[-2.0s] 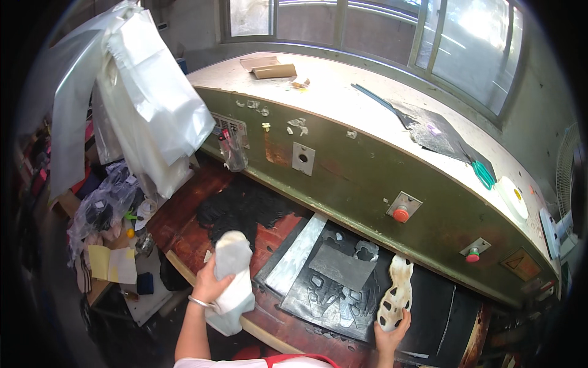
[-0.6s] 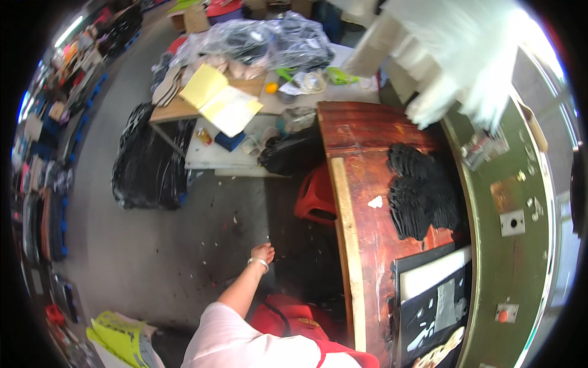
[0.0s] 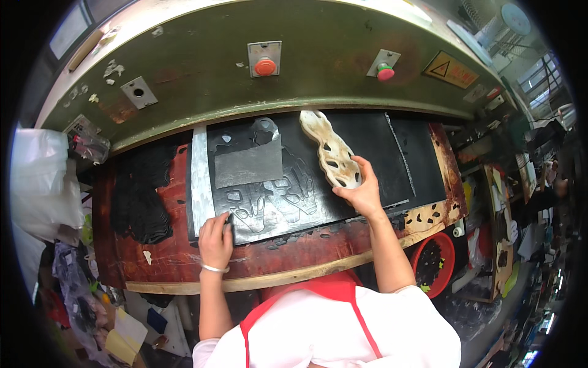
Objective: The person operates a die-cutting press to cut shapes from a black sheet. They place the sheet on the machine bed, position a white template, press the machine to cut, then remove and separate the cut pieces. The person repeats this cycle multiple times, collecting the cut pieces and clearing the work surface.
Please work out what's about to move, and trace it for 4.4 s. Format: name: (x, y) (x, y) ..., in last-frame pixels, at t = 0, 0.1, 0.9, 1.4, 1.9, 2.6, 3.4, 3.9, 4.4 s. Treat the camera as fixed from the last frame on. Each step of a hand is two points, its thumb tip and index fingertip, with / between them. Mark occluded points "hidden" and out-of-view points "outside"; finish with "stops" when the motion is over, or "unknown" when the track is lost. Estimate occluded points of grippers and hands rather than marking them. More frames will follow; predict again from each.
white sole-shaped cutting template: (332, 150) (331, 152) (316, 135) (316, 135) (316, 135) (323, 146) (351, 147) (344, 116) (344, 103)
large black sheet: (299, 179) (297, 181) (282, 170) stops
red-brown sliding cutting board: (276, 225) (276, 225) (283, 180) (285, 172) (288, 210) (282, 217) (282, 217) (285, 197) (281, 184)
left hand: (226, 227)/(226, 216) (229, 220)/(227, 208) (223, 188)/(218, 177) (230, 186)/(230, 184) (241, 245)/(239, 249) (254, 224)/(253, 203) (307, 186)/(309, 169) (301, 206)/(299, 198) (253, 188)/(254, 184)
right hand: (335, 190)/(352, 160) (334, 194)/(350, 163) (369, 80)/(405, 76) (363, 128)/(387, 118) (347, 208)/(347, 206) (333, 187)/(349, 161) (345, 191)/(364, 167) (333, 141)/(360, 114) (358, 79)/(398, 74)

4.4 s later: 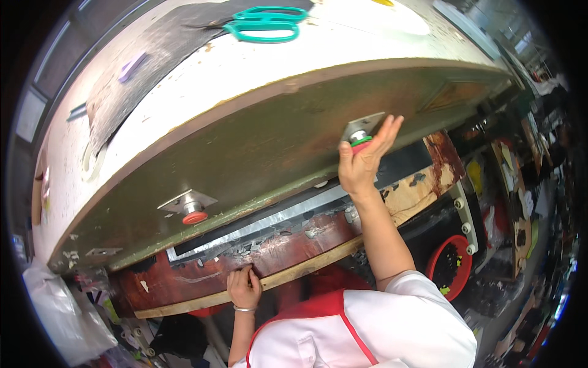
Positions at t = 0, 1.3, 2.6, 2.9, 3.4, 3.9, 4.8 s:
white sole-shaped cutting template: (321, 183) (358, 217) (451, 246) stops
large black sheet: (266, 210) (266, 210) (266, 210) (266, 210) (266, 210) (307, 207) (293, 199)
bunch of black cut pieces: hidden hidden (383, 270) (167, 194) (309, 294) (281, 265) (326, 289)
red-brown sliding cutting board: (280, 244) (301, 270) stops
left hand: (251, 273)/(250, 268) (300, 279)/(288, 266) (382, 274)/(380, 264) (145, 184)/(156, 182) (326, 311)/(338, 307) (279, 256)/(291, 255) (313, 284)/(318, 278)
right hand: (334, 139)/(390, 114) (355, 248)/(370, 211) (391, 279)/(401, 261) (365, 284)/(383, 261) (356, 321)/(349, 314) (365, 286)/(355, 294) (333, 286)/(327, 291)

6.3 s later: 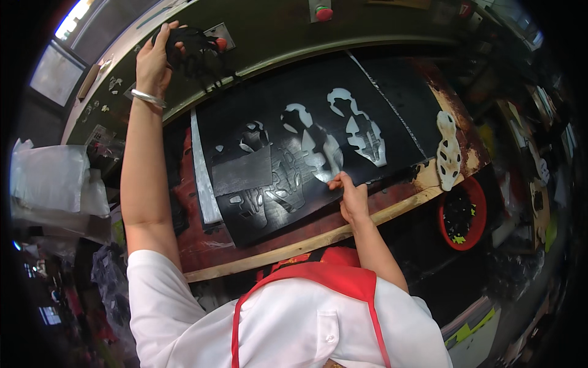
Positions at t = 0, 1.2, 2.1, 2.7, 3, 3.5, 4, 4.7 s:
large black sheet: (303, 143) (300, 141) (296, 150) (288, 149) (285, 148) (289, 151) (296, 147) (296, 144)
bunch of black cut pieces: (195, 53) (191, 109) (127, 108) (197, 166) (233, 192) (239, 191) (90, 182) (162, 210)
left hand: (164, 29)/(176, 26) (162, 83)/(172, 88) (97, 100)/(108, 95) (267, 227)/(268, 215) (222, 186)/(233, 184) (239, 184)/(249, 183) (66, 180)/(74, 173) (180, 201)/(174, 192)
right hand: (341, 172)/(336, 179) (318, 193)/(317, 192) (295, 167)/(303, 183) (269, 197)/(277, 214) (269, 202)/(278, 202) (264, 195)/(269, 202) (292, 204)/(302, 209) (335, 190)/(339, 194)

